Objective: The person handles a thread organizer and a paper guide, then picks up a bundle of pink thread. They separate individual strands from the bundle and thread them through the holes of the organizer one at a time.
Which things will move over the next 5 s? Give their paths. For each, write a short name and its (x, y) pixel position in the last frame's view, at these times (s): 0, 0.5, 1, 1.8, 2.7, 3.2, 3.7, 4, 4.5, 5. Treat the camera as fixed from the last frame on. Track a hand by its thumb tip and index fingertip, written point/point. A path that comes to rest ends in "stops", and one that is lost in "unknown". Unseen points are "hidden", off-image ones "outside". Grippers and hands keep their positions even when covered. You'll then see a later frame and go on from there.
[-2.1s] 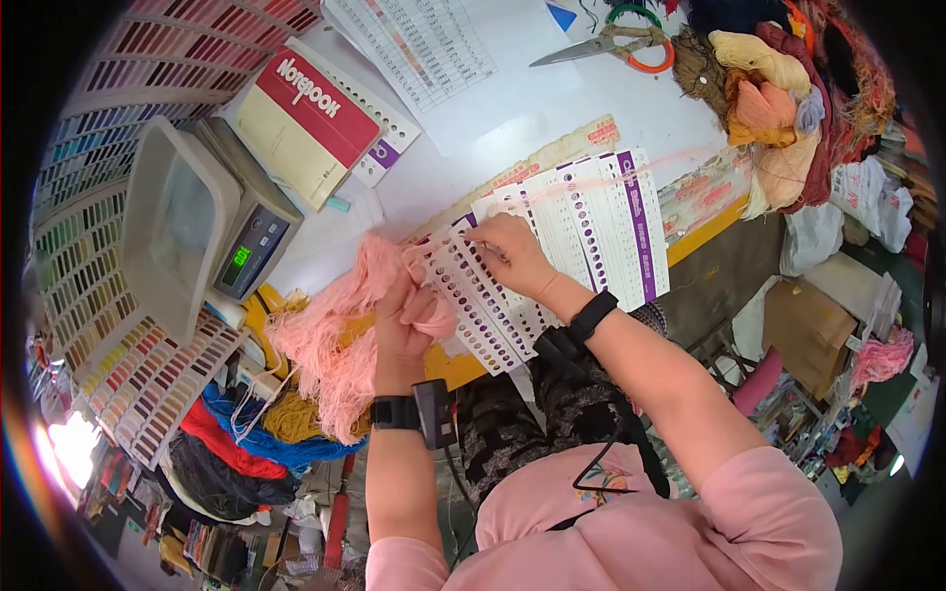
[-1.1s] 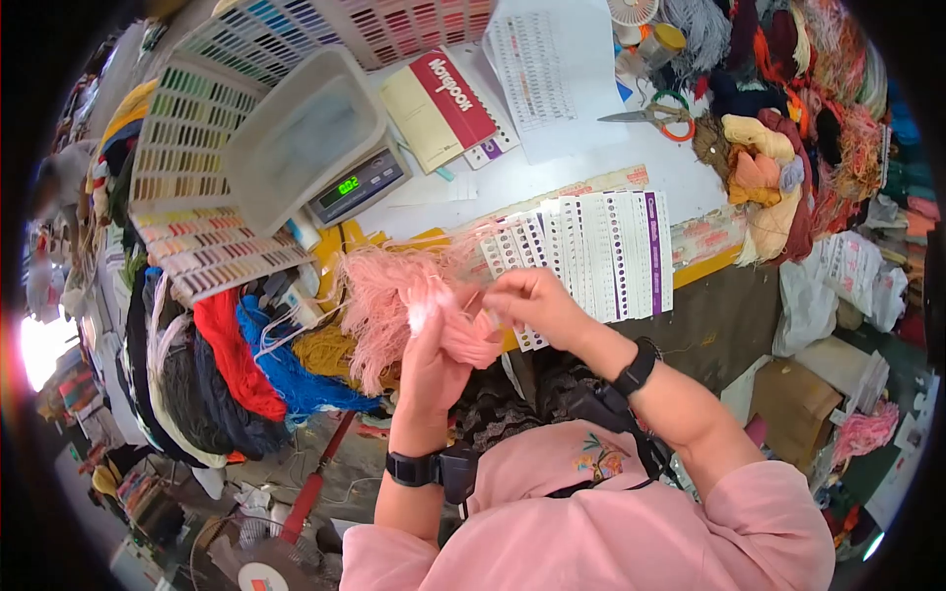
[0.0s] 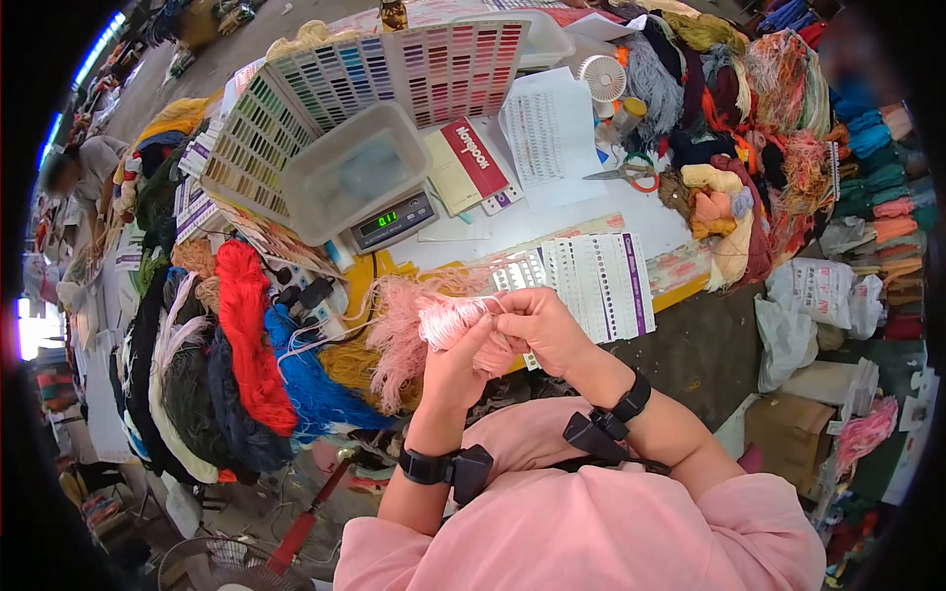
bundle of pink thread: (429, 321) (413, 326) (451, 288) (473, 270) (452, 274) (469, 278) (445, 313) (430, 325) (417, 342) (400, 351)
left hand: (481, 317)/(495, 302) (326, 338)/(325, 343) (499, 268)/(504, 269) (542, 254)/(542, 261) (404, 239)/(413, 240) (488, 276)/(507, 271) (494, 308)/(507, 295) (482, 324)/(498, 312) (459, 341)/(477, 324) (443, 343)/(461, 324)
right hand: (494, 321)/(489, 323) (669, 228)/(668, 235) (586, 243)/(586, 244) (552, 265)/(551, 241) (546, 267)/(547, 239) (532, 278)/(530, 280) (523, 305)/(518, 311) (517, 318)/(510, 326) (484, 349)/(477, 350) (467, 351)/(459, 352)

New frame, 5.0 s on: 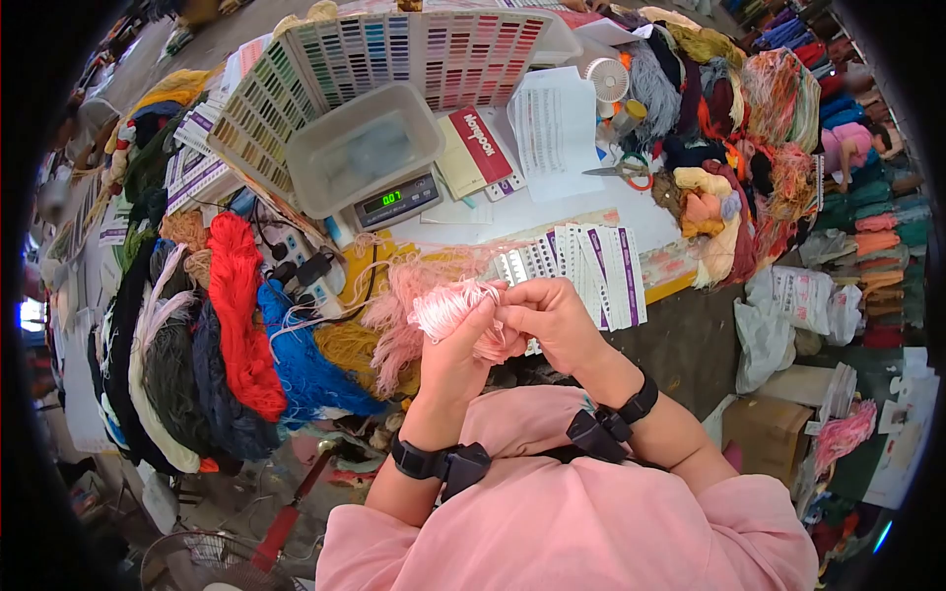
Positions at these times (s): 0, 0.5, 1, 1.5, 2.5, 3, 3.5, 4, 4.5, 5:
bundle of pink thread: (435, 310) (487, 258) (389, 320) (489, 236) (486, 241) (497, 237) (505, 234) (486, 246) (514, 244) (520, 255)
left hand: (482, 301)/(498, 285) (505, 254)/(516, 248) (315, 322)/(313, 318) (561, 234)/(558, 238) (552, 242)/(545, 247) (549, 238)/(551, 242) (543, 241)/(537, 248) (491, 249)/(496, 251) (552, 248)/(559, 246) (562, 262)/(571, 256)
right hand: (504, 312)/(495, 313) (568, 253)/(565, 248) (728, 192)/(727, 193) (571, 238)/(573, 238) (570, 240)/(572, 231) (563, 250)/(563, 232) (560, 248)/(561, 228) (562, 249)/(563, 233) (575, 256)/(570, 260) (594, 258)/(587, 262)

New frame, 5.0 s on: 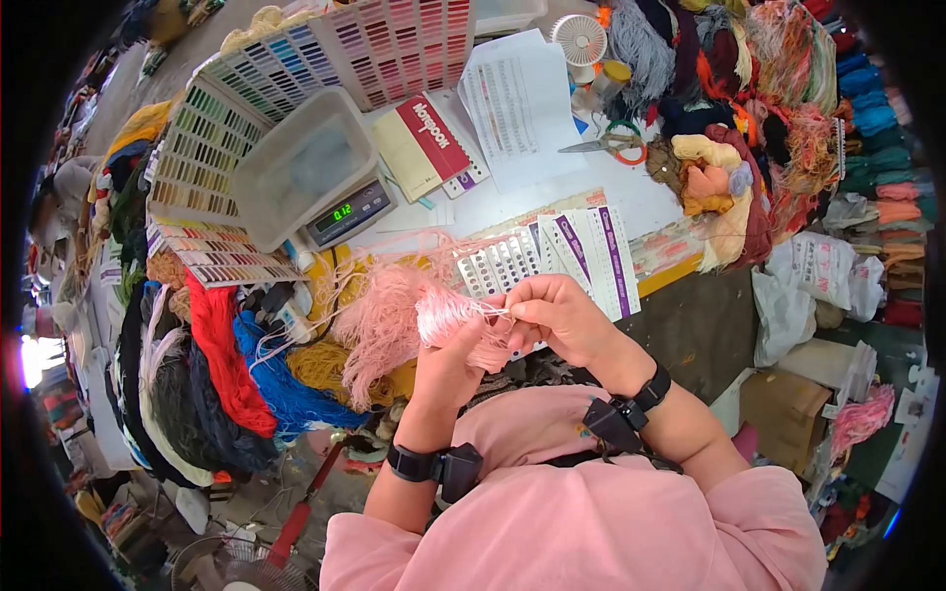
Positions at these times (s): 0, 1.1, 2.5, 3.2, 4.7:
bundle of pink thread: (421, 313) (378, 303) (453, 252) (467, 232) (374, 346)
white and purple thread organizer cards: (554, 260) (554, 260) (575, 253) (572, 255) (549, 268)
left hand: (475, 315)/(494, 300) (390, 300)/(397, 297) (532, 240)/(530, 248) (525, 225)/(533, 222) (422, 344)/(441, 324)
right hand: (517, 307)/(509, 312) (671, 191)/(667, 190) (545, 242)/(547, 222) (548, 239)/(545, 227) (462, 340)/(456, 347)

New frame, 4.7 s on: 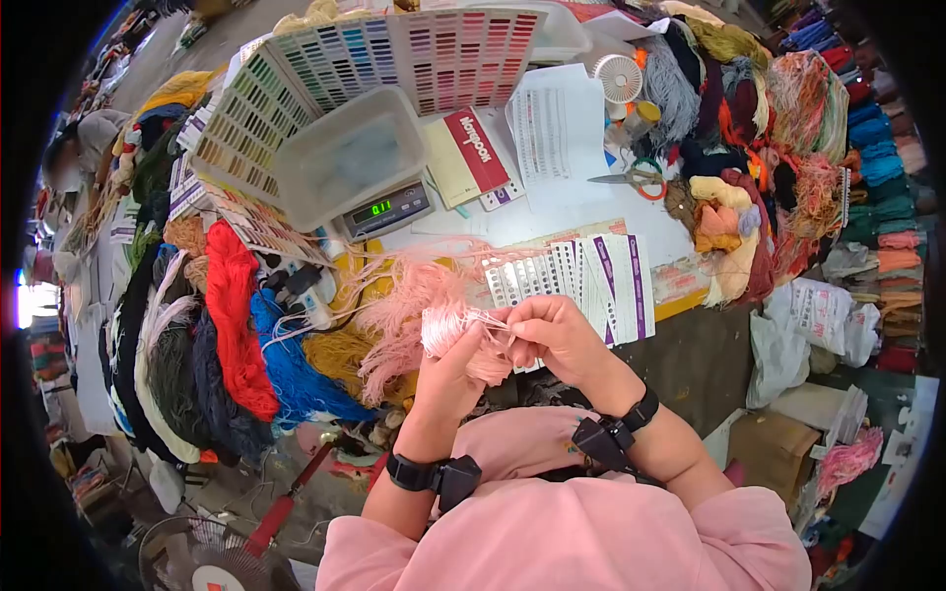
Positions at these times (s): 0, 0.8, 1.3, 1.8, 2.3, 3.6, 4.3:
bundle of pink thread: (432, 322) (437, 310) (453, 280) (492, 259) (513, 241) (510, 261) (488, 305)
white and purple thread organizer cards: (576, 281) (576, 281) (576, 281) (596, 277) (601, 275) (590, 279) (590, 279)
left hand: (481, 324)/(498, 309) (376, 318)/(375, 308) (509, 270)/(514, 271) (568, 254)/(564, 255) (563, 241)/(564, 240) (546, 259)/(566, 261) (550, 306)/(564, 296)
right hand: (518, 324)/(511, 330) (664, 266)/(657, 269) (625, 240)/(623, 240) (586, 256)/(588, 244) (583, 257)/(582, 243) (570, 279)/(566, 283) (576, 320)/(571, 323)

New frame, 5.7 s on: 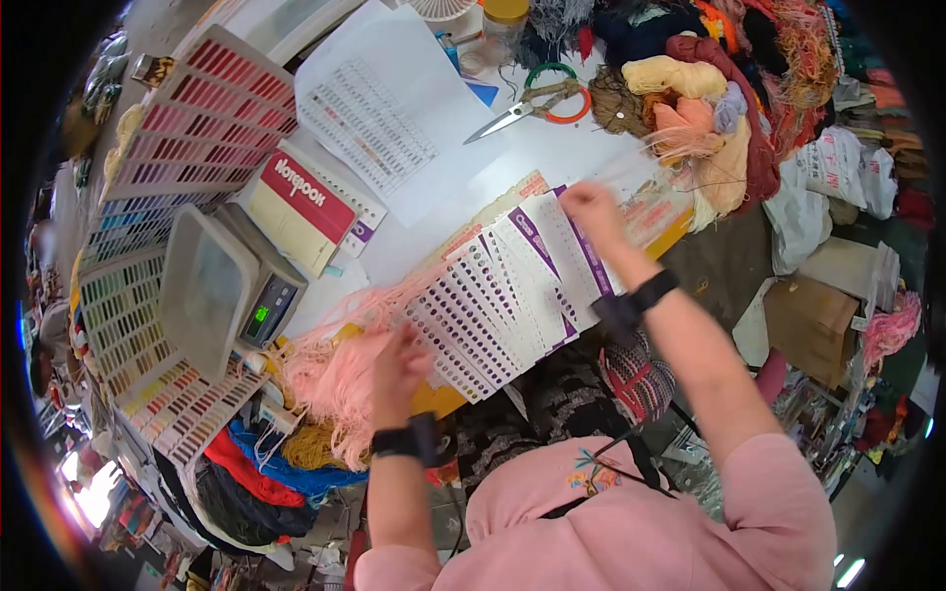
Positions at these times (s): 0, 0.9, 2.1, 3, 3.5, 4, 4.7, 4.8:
bundle of pink thread: (343, 372) (386, 306) (339, 422) (320, 537) (343, 412) (384, 327) (399, 294) (399, 292)
white and purple thread organizer cards: (506, 295) (539, 266) (523, 279) (523, 279) (523, 279) (523, 279) (543, 264) (542, 262)
left hand: (406, 339)/(409, 330) (481, 247)/(482, 245) (354, 427)/(387, 395) (351, 541)/(375, 515) (278, 469)/(278, 463) (477, 263)/(482, 258) (497, 243)/(497, 248) (496, 240)/(497, 245)
right hand: (573, 199)/(571, 194) (500, 261)/(493, 236) (434, 386)/(436, 381) (373, 553)/(369, 545) (767, 202)/(759, 211) (542, 229)/(543, 223) (526, 248)/(520, 222) (518, 256)/(511, 227)

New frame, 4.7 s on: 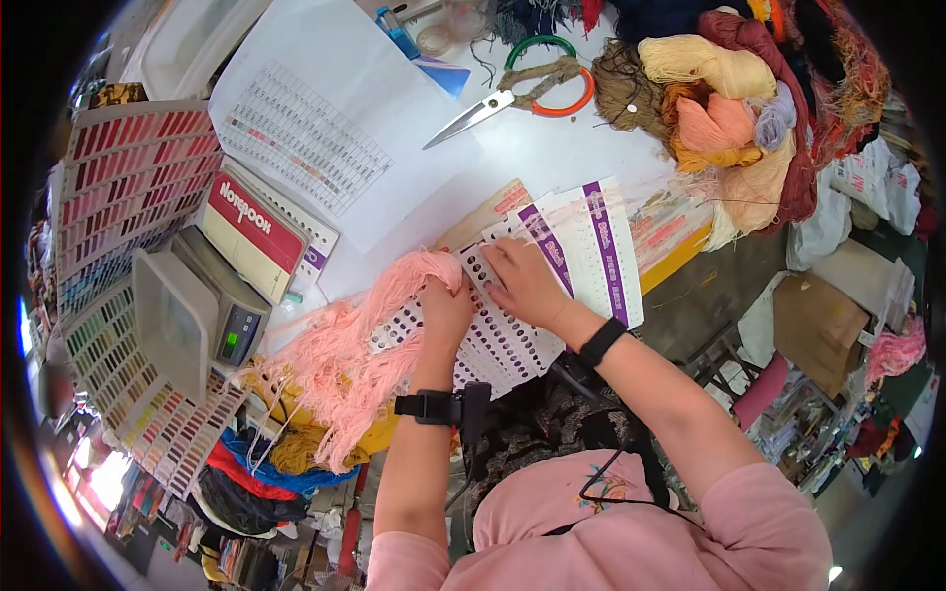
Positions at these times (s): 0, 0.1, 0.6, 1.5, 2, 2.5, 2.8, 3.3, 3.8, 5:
bundle of pink thread: (355, 337) (355, 335) (353, 340) (319, 445) (313, 467) (309, 471) (304, 471) (306, 474) (333, 380) (363, 327)
white and purple thread organizer cards: (525, 288) (523, 286) (523, 292) (481, 348) (481, 348) (481, 348) (481, 348) (481, 348) (481, 348) (539, 284)
left hand: (466, 272)/(466, 277) (465, 267)/(466, 273) (438, 286)/(451, 287) (334, 441)/(375, 408) (362, 466)/(374, 443) (352, 471)/(367, 448) (348, 473)/(357, 453) (346, 470)/(355, 458) (286, 447)/(282, 439) (484, 256)/(488, 259)
right hand: (498, 282)/(492, 253) (489, 292)/(480, 259) (494, 276)/(481, 260) (414, 413)/(417, 412) (385, 464)/(387, 470) (385, 465)/(379, 469) (379, 463)/(376, 468) (372, 480)/(369, 476) (727, 192)/(719, 199) (505, 281)/(496, 252)

